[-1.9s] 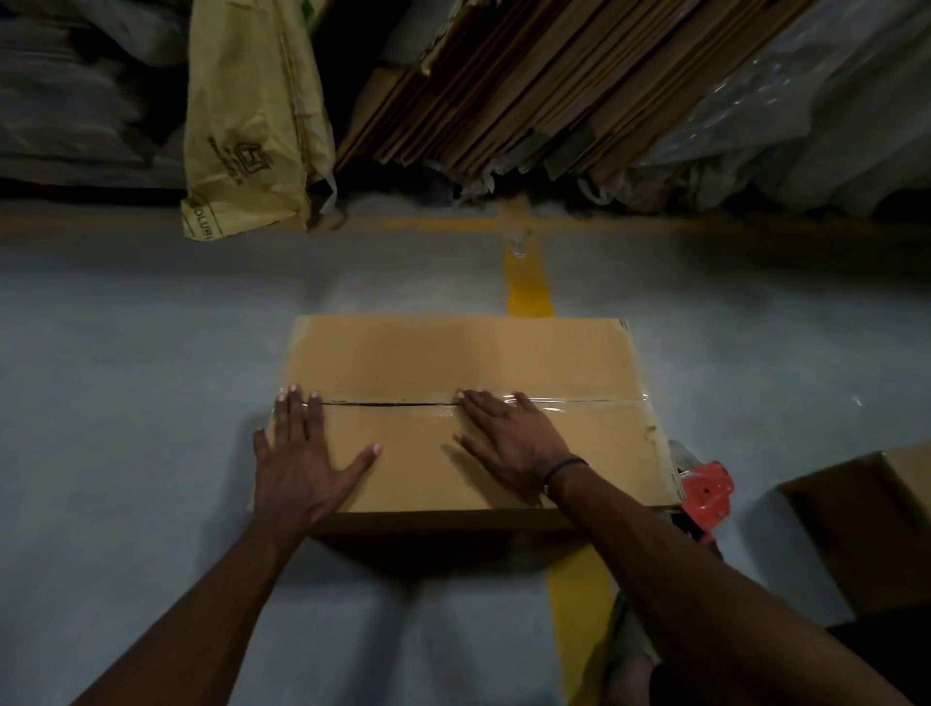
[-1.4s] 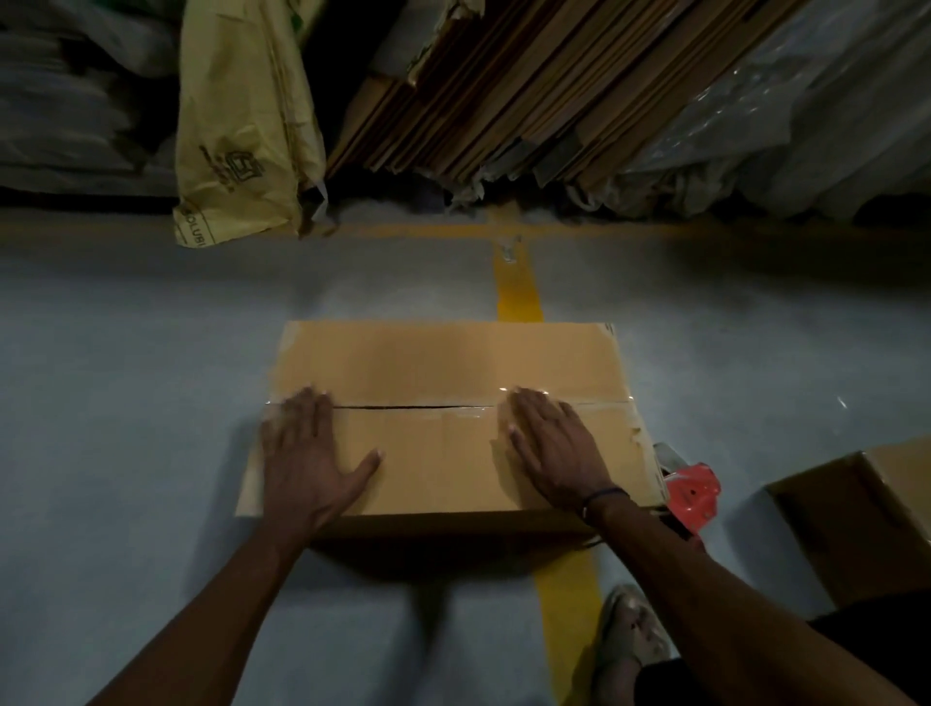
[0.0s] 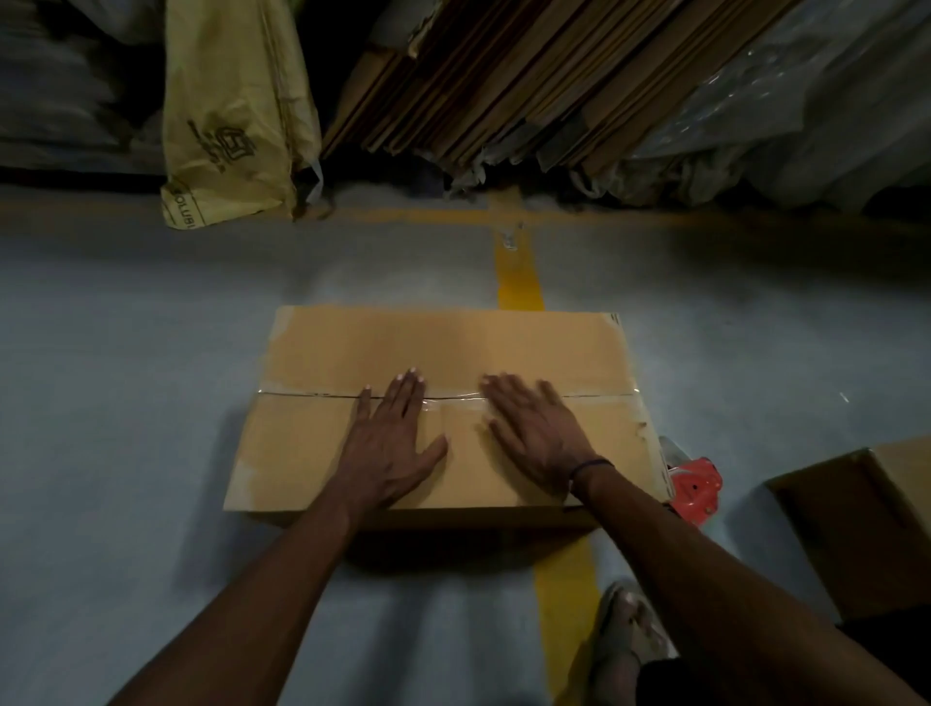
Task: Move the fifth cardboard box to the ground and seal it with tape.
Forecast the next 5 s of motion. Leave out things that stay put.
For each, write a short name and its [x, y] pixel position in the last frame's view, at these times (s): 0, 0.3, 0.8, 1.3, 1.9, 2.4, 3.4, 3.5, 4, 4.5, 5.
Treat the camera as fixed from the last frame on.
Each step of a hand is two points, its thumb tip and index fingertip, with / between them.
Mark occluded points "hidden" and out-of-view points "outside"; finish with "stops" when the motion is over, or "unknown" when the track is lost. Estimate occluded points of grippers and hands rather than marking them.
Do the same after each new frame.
brown cardboard box: [448, 413] [448, 413] [448, 413] [448, 413] [446, 413] [483, 412] [476, 383] stops
red tape dispenser: [692, 491] [692, 491] [692, 491] [692, 491] [692, 491] [692, 491] [679, 490] [677, 489] [701, 450] [787, 504] hidden
left hand: [445, 433]/[418, 375] [450, 434]/[421, 377] [372, 433]/[351, 378] [380, 468]/[337, 438] [469, 482]/[383, 447] [444, 460]/[408, 425] [632, 496]/[619, 440] [629, 507]/[619, 454] [645, 501]/[624, 444] [533, 559]/[556, 575] outside
right hand: [495, 417]/[490, 379] [572, 412]/[598, 375] [455, 437]/[459, 391] [467, 403]/[478, 360] [515, 357]/[525, 320] [554, 452]/[594, 412] [703, 493]/[699, 535] [694, 499]/[689, 541] [757, 473]/[707, 517] [927, 516]/[811, 625] unknown

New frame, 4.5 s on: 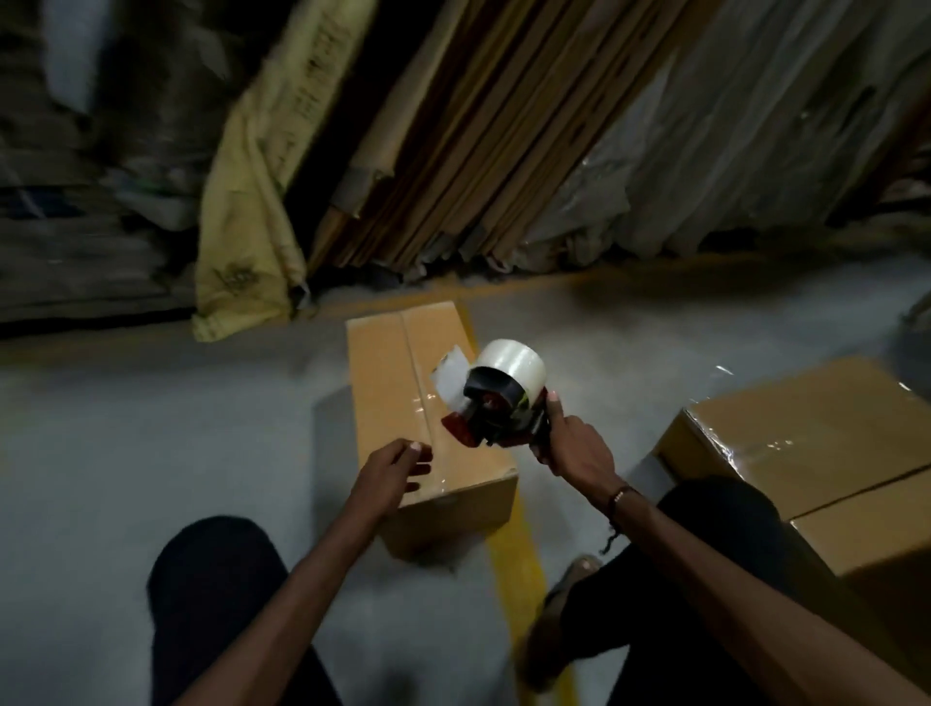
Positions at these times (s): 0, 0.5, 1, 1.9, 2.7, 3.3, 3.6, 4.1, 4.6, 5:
red tape dispenser: [499, 400] [435, 455] [443, 429] [401, 429] [461, 473] [457, 474] [453, 475] [486, 460] [528, 454] [545, 445]
left hand: [415, 448]/[430, 458] [385, 487]/[421, 487] [353, 486]/[415, 488] [367, 475]/[372, 475] [355, 509]/[351, 530] [367, 515]/[348, 534] [362, 500]/[354, 504] [403, 501]/[360, 494] [481, 482]/[483, 473] [488, 430]/[492, 473]
right hand: [549, 395]/[538, 458] [500, 427]/[492, 510] [495, 403]/[484, 476] [443, 401]/[463, 456] [510, 507]/[497, 447] [490, 445]/[494, 450] [492, 458]/[496, 457] [514, 430]/[539, 449] [563, 432]/[562, 427] [578, 425]/[569, 415]

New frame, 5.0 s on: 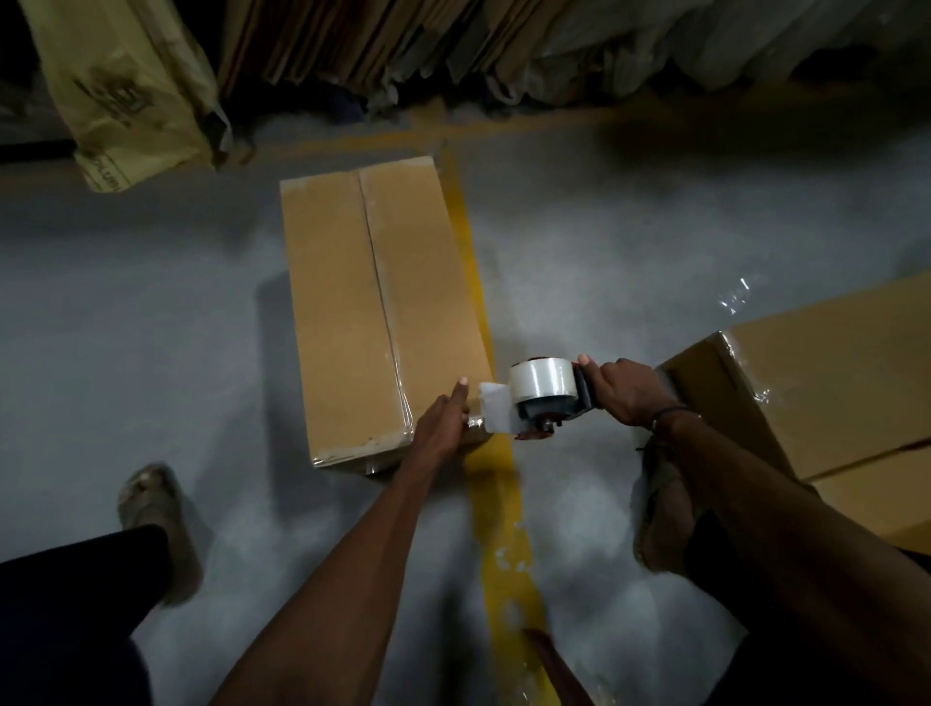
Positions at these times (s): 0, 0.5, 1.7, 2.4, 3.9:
red tape dispenser: [541, 396] [528, 395] [534, 406] [538, 415] [538, 415]
left hand: [467, 374]/[471, 419] [527, 371]/[485, 389] [482, 410]/[467, 401] [486, 410]/[464, 401] [398, 454]/[398, 425]
right hand: [588, 373]/[577, 344] [569, 359]/[589, 389] [542, 454]/[547, 453] [499, 407]/[490, 408] [466, 433]/[458, 404]

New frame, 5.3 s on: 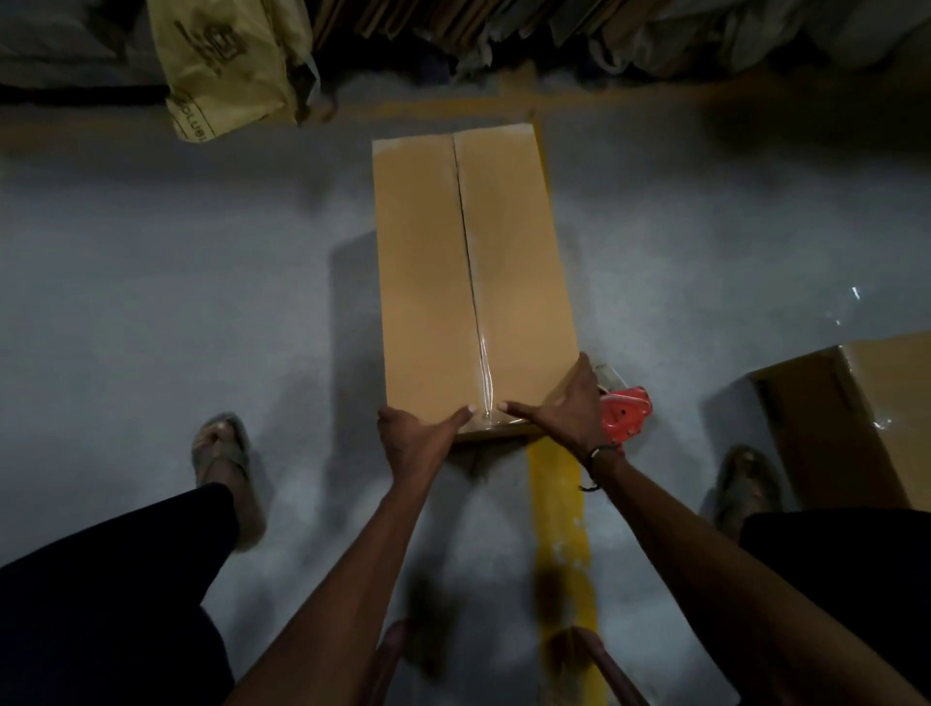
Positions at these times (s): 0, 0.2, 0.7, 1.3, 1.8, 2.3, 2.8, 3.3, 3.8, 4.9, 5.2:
brown cardboard box: [473, 280] [473, 280] [473, 280] [473, 280] [473, 280] [469, 316] [415, 328] [429, 333] [415, 328] [440, 365] [479, 383]
left hand: [475, 404]/[395, 408] [489, 409]/[382, 403] [486, 395]/[380, 392] [479, 388]/[385, 391] [483, 359]/[381, 350] [408, 368]/[375, 384] [392, 408]/[394, 444] [325, 313]/[236, 250] [309, 331]/[231, 269] [401, 486]/[292, 492] [463, 541]/[399, 532]
right hand: [504, 399]/[582, 354] [495, 404]/[582, 357] [492, 389]/[579, 359] [502, 377]/[577, 366] [490, 350]/[576, 332] [516, 378]/[576, 356] [496, 335]/[535, 298] [384, 431]/[416, 340] [408, 435]/[398, 348] [443, 470]/[476, 448] [469, 513]/[532, 495]

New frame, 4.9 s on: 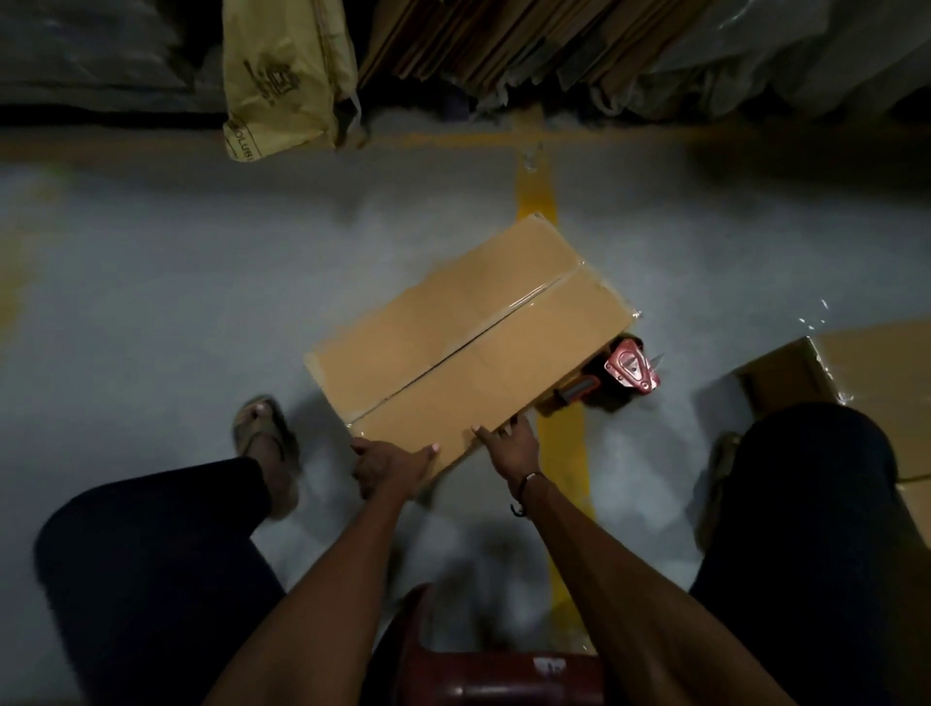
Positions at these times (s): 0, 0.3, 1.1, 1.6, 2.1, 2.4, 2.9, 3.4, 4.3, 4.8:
brown cardboard box: [468, 344] [501, 361] [505, 326] [499, 331] stops
red tape dispenser: [623, 367] [623, 367] [623, 367] [623, 367] [628, 371] [629, 372] [688, 329] [592, 346] [582, 393] [534, 423]
left hand: [437, 439]/[342, 444] [489, 491]/[430, 488] [453, 458]/[438, 422] [513, 402]/[510, 397] [514, 400]/[514, 390] [514, 400]/[515, 391] [517, 450]/[504, 407] [482, 404]/[490, 413] [470, 428]/[512, 438] [461, 448]/[470, 438]
right hand: [473, 428]/[500, 414] [495, 464]/[547, 457] [581, 433]/[597, 413] [609, 406]/[601, 417] [579, 397]/[584, 408] [583, 397]/[587, 407] [639, 360]/[641, 369] [638, 392]/[622, 419] [633, 418]/[612, 477] [588, 415]/[591, 491]

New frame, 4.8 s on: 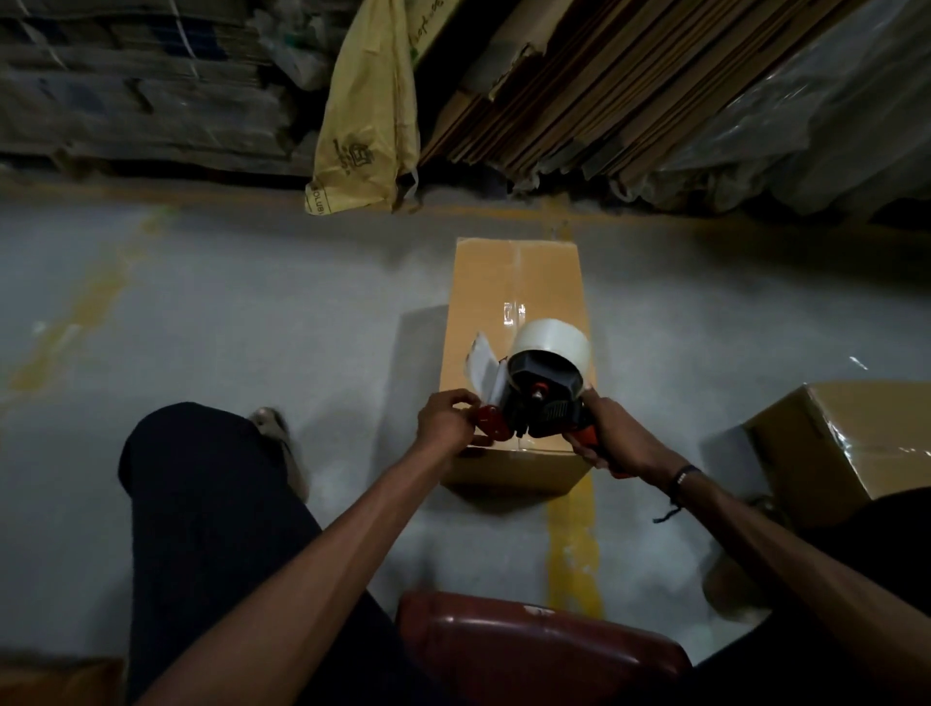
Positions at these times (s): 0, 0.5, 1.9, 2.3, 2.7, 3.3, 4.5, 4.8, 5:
red tape dispenser: [538, 386] [532, 407] [514, 431] [525, 429] [625, 437] [623, 436] [654, 430] [631, 441] [622, 451]
left hand: [473, 417]/[482, 406] [425, 427]/[423, 436] [441, 419]/[432, 430] [459, 430]/[437, 433] [460, 432]/[435, 421] [603, 461]/[591, 439] [623, 439]/[593, 432] [597, 440]/[590, 428] [594, 442]/[588, 429]
right hand: [584, 377]/[584, 445] [571, 388]/[584, 450] [561, 423]/[560, 405] [569, 409]/[572, 409] [672, 419]/[666, 432] [669, 417]/[689, 458] [699, 445]/[705, 481] [652, 484]/[659, 487] [632, 495]/[637, 501]

